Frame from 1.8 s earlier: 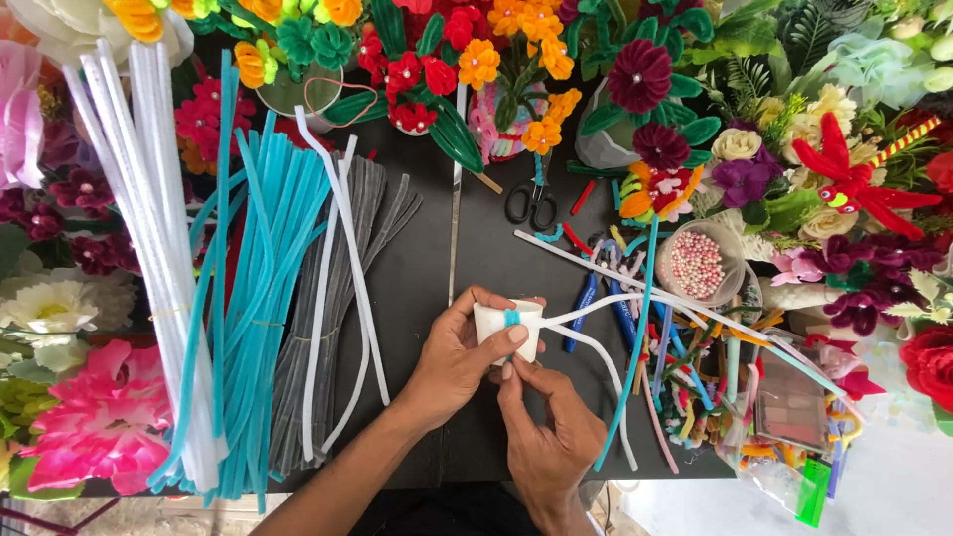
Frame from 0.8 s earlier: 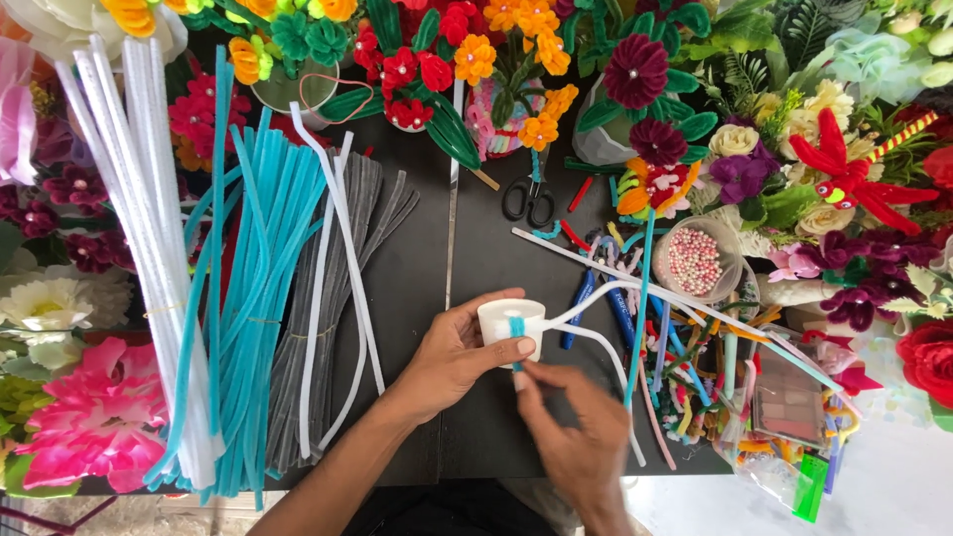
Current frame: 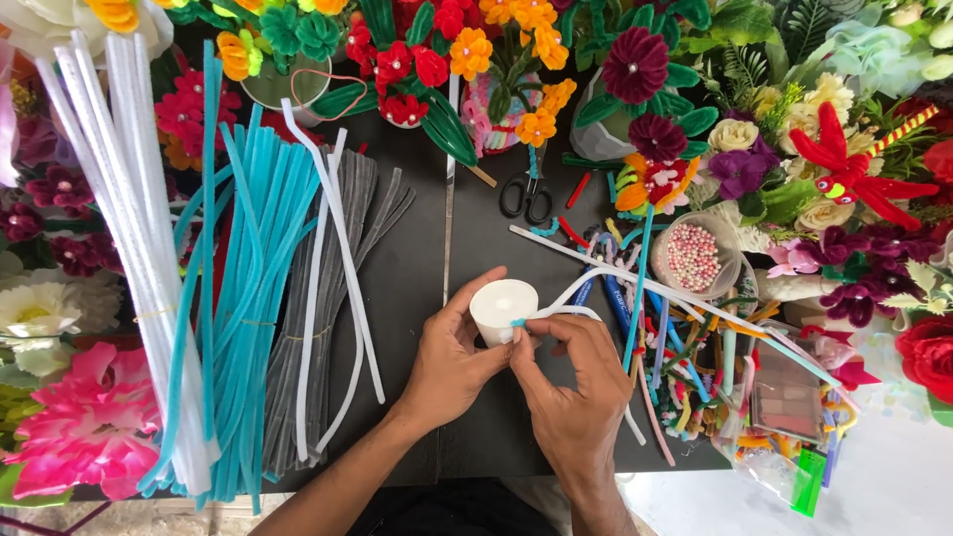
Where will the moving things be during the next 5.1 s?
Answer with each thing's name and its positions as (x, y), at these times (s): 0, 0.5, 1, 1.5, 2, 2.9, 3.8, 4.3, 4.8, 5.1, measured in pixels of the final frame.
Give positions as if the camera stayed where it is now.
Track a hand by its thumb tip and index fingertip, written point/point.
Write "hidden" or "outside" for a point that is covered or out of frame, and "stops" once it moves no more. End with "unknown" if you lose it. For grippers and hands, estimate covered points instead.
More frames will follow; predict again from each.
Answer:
small white cup with pipe cleaners attached: (503, 311) (503, 314) (507, 330) (501, 320) (504, 320) (489, 317) (501, 328) (493, 338) (495, 339) hidden
single white pipe cleaner with bent tip: (345, 250) (345, 250) (345, 250) (345, 250) (345, 250) (345, 250) (345, 250) (388, 284) (367, 318) (379, 282)
left hand: (524, 338)/(506, 271) (522, 339)/(506, 273) (528, 356)/(527, 296) (516, 328)/(517, 284) (520, 339)/(516, 285) (515, 333)/(522, 306) (533, 338)/(526, 324) (537, 349)/(528, 338) (533, 349)/(522, 345) (534, 345)/(522, 343)
right hand: (522, 331)/(529, 326) (517, 331)/(523, 329) (532, 338)/(517, 328) (543, 356)/(551, 351) (517, 355)/(505, 370) (411, 320)/(424, 296) (349, 270)/(362, 254) (356, 183)/(365, 183) (329, 195)/(329, 198) (345, 159)/(341, 157)

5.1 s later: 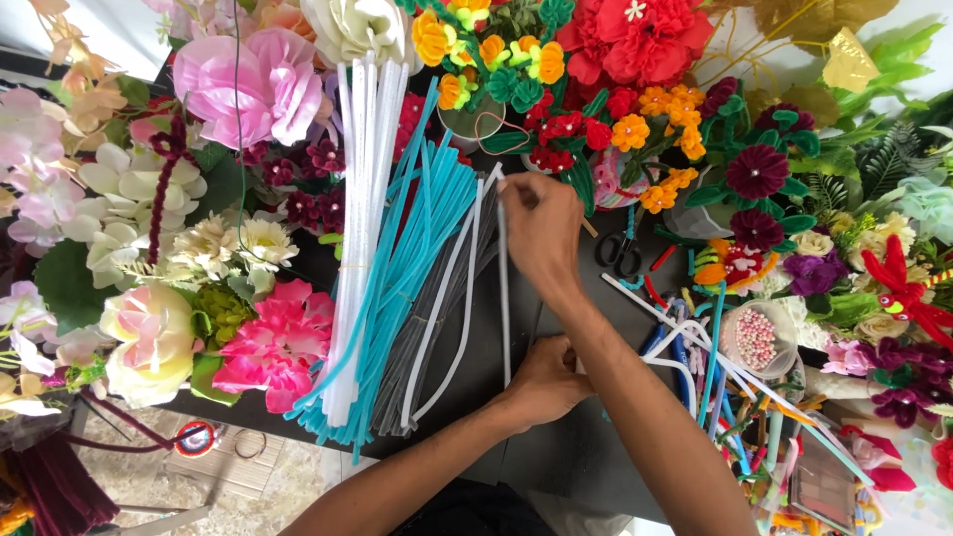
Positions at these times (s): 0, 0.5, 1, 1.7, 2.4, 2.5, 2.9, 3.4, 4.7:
small white cup with pipe cleaners attached: hidden hidden hidden (595, 356) (605, 369) stops
pair of white pipe cleaners: (454, 295) (454, 296) (454, 298) (588, 268) (685, 444) (683, 443) (691, 437) (649, 401) (644, 396)
left hand: (617, 378)/(600, 375) (606, 379)/(595, 384) (611, 378)/(590, 389) (622, 380)/(615, 355) (627, 384)/(622, 355) (628, 389)/(624, 360) (630, 393)/(620, 362) (633, 400)/(612, 356) (630, 390)/(620, 346)
right hand: (505, 186)/(499, 184) (476, 220)/(481, 228) (484, 202)/(482, 211) (623, 221)/(635, 225) (660, 403)/(644, 372) (657, 401)/(637, 376) (659, 398)/(635, 394) (660, 396)/(646, 403) (648, 393)/(636, 384)

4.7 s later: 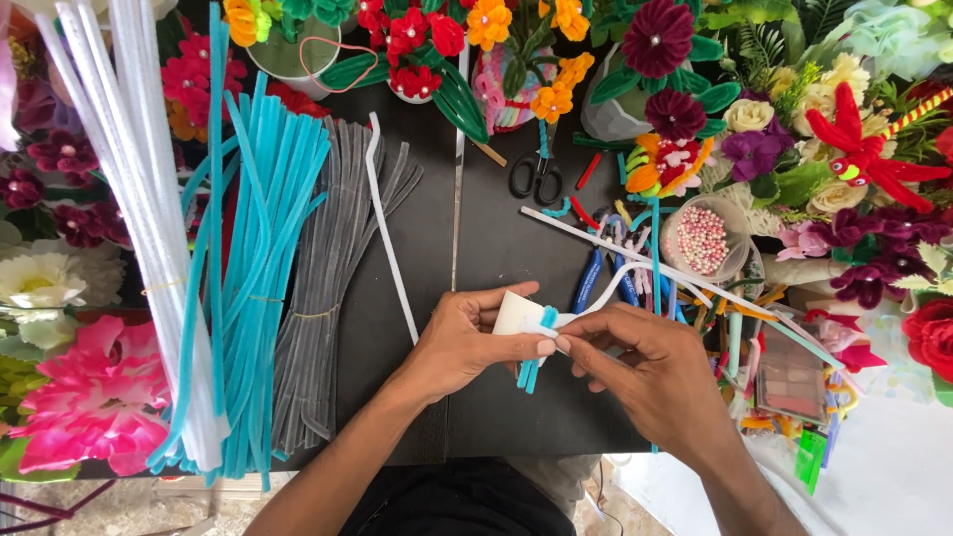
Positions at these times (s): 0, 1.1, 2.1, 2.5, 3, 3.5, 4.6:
pair of white pipe cleaners: (573, 342) (581, 358) (583, 365) (561, 345) (588, 350) (596, 340) (600, 335)
left hand: (548, 345)/(544, 290) (544, 328)/(545, 283) (542, 326)/(540, 280) (542, 321)/(538, 275) (538, 316)/(535, 271) stops
right hand: (567, 346)/(555, 336) (568, 337)/(565, 304) (569, 330)/(567, 324) (565, 326)/(565, 320) (553, 334)/(563, 310) (558, 334)/(551, 295) (555, 332)/(555, 310)

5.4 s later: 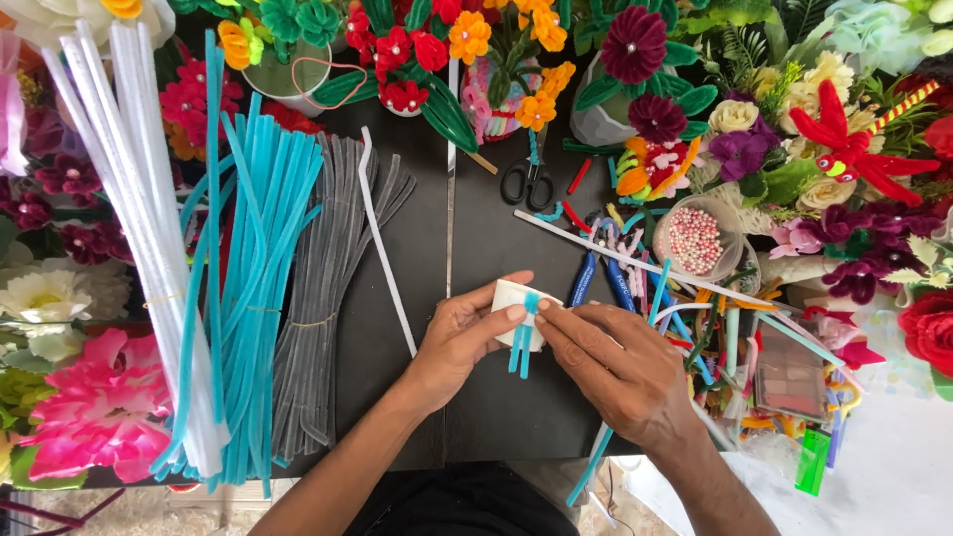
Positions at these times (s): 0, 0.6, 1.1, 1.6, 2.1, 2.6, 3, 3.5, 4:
pair of white pipe cleaners: (610, 342) (612, 341) (596, 335) (595, 292) (636, 295) stops
left hand: (519, 310)/(533, 275) (525, 319)/(533, 273) (535, 338)/(533, 277) (533, 330)/(519, 268) (535, 330)/(502, 262) (541, 332)/(521, 294) (542, 327)/(524, 296) (543, 330)/(532, 298) (543, 333)/(530, 305)
right hand: (558, 354)/(542, 326) (565, 359)/(548, 330) (554, 346)/(551, 320) (591, 289)/(596, 293) (555, 326)/(558, 306) stops

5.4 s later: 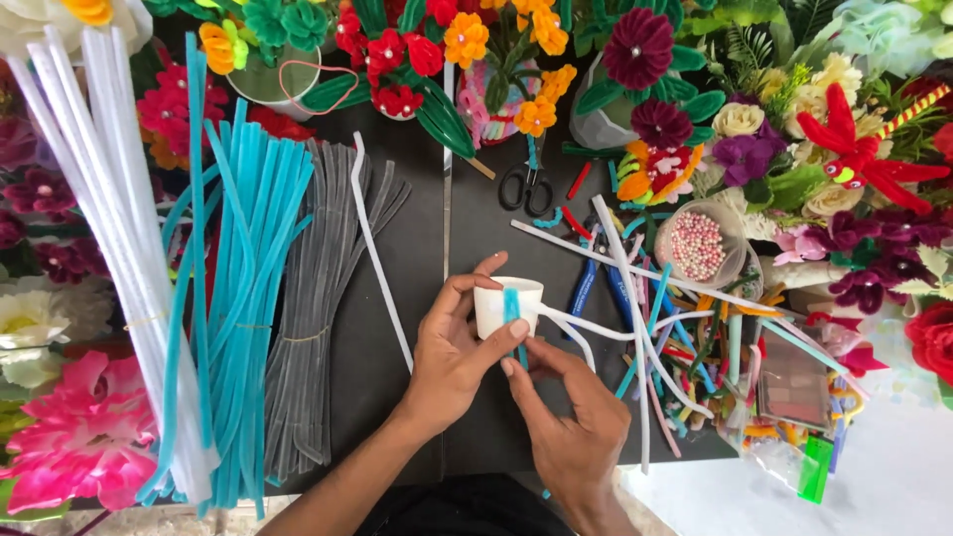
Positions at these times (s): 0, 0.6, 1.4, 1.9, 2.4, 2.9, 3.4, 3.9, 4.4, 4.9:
small white cup with pipe cleaners attached: (508, 308) (509, 312) (503, 311) (487, 312) (396, 337) (409, 294) (422, 283) (424, 313) (420, 313) (438, 312)
pair of white pipe cleaners: (639, 325) (639, 325) (639, 325) (639, 325) (639, 325) (639, 325) (647, 290) (604, 330) (598, 334) (779, 349)
single teal pipe cleaner: (628, 378) (628, 378) (628, 378) (688, 383) (722, 352) (594, 269) stops
left hand: (520, 327)/(499, 296) (524, 334)/(504, 299) (509, 322)/(490, 294) (484, 319)/(479, 300) (363, 343)/(351, 324) (410, 309)/(396, 288) (424, 296)/(415, 277) (423, 321)/(418, 303) (421, 323)/(415, 302) (442, 324)/(437, 304)
right hand: (510, 365)/(528, 337) (512, 360)/(519, 358) (568, 348)/(580, 339) (612, 321)/(599, 309) (681, 275)/(674, 262) (658, 274)/(666, 265) (637, 267)/(642, 271) (570, 278)/(576, 276) (547, 270)/(558, 268) (806, 247)/(805, 236)

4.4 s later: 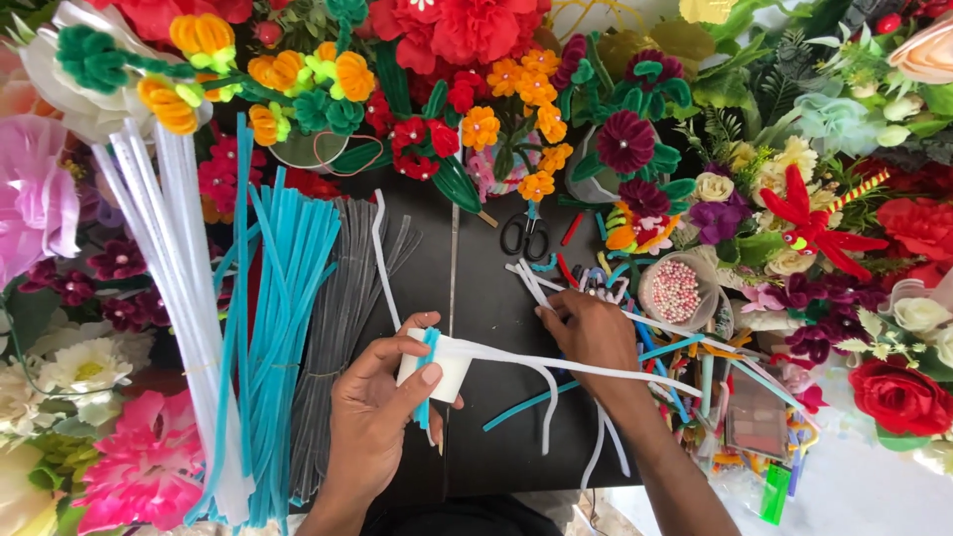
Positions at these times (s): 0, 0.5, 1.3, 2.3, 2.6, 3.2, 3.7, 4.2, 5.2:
small white cup with pipe cleaners attached: (435, 365) (450, 366) (472, 356) (474, 361) (473, 360) (478, 361) (483, 363) (488, 356) (494, 352)
pair of white pipe cleaners: (584, 372) (730, 403) hidden (560, 394) (558, 394) (564, 397) (566, 397) (567, 386) (573, 379)
left hand: (435, 374)/(430, 355) (453, 376)/(450, 358) (481, 371)/(469, 309) (491, 386)/(483, 322) (490, 382)/(482, 321) (491, 372)/(490, 323) (497, 377)/(495, 325) (500, 369)/(499, 320) (503, 362)/(502, 316)
right hand: (541, 312)/(550, 309) (757, 314)/(757, 304) unknown

